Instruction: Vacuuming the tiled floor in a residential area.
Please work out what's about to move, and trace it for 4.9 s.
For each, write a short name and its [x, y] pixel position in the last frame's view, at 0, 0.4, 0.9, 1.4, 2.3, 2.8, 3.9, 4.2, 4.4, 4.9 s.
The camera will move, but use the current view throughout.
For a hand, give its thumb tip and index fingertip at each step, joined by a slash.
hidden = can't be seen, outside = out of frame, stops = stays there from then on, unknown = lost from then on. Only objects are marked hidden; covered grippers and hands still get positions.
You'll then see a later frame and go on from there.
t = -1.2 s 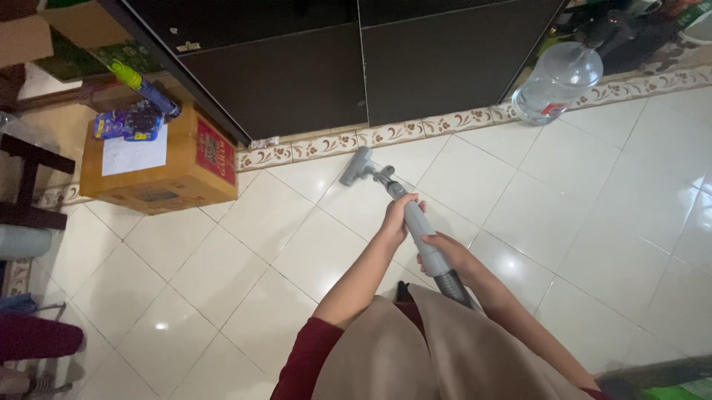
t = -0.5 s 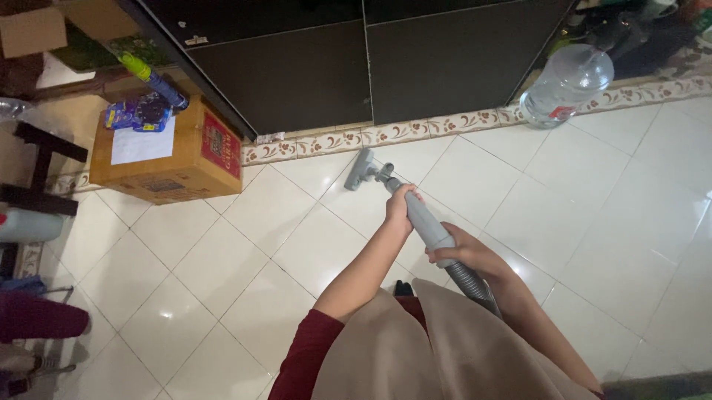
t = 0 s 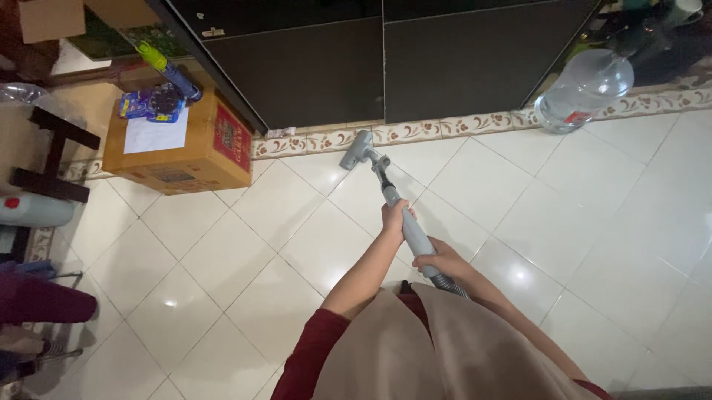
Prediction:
gray vacuum cleaner wand with floor nozzle and hose: [408, 222] [382, 220] [334, 223] [308, 221] [312, 218] [319, 214] [318, 220] [327, 221] [348, 218] [424, 203]
left hand: [407, 200]/[404, 201] [380, 195]/[378, 198] [336, 200]/[334, 200] [317, 198]/[315, 201] [316, 195]/[317, 199] [330, 192]/[334, 197] [337, 197]/[337, 202] [343, 201]/[343, 206] [360, 198]/[360, 204] [428, 181]/[430, 187]
right hand: [414, 261]/[415, 245] [388, 258]/[387, 242] [332, 259]/[336, 244] [294, 258]/[307, 244] [306, 251]/[316, 240] [300, 243]/[319, 234] [295, 250]/[306, 238] [309, 250]/[319, 250] [336, 251]/[345, 248] [428, 228]/[422, 232]

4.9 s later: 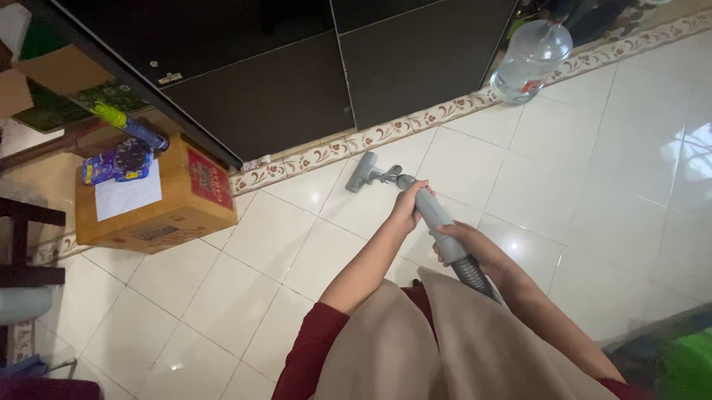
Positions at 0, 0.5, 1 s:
gray vacuum cleaner wand with floor nozzle and hose: [427, 203] [424, 218] [452, 204]
left hand: [424, 181]/[427, 186] [421, 197]/[421, 201] [445, 180]/[450, 185]
right hand: [441, 227]/[434, 232] [438, 237]/[434, 243] [473, 220]/[463, 229]

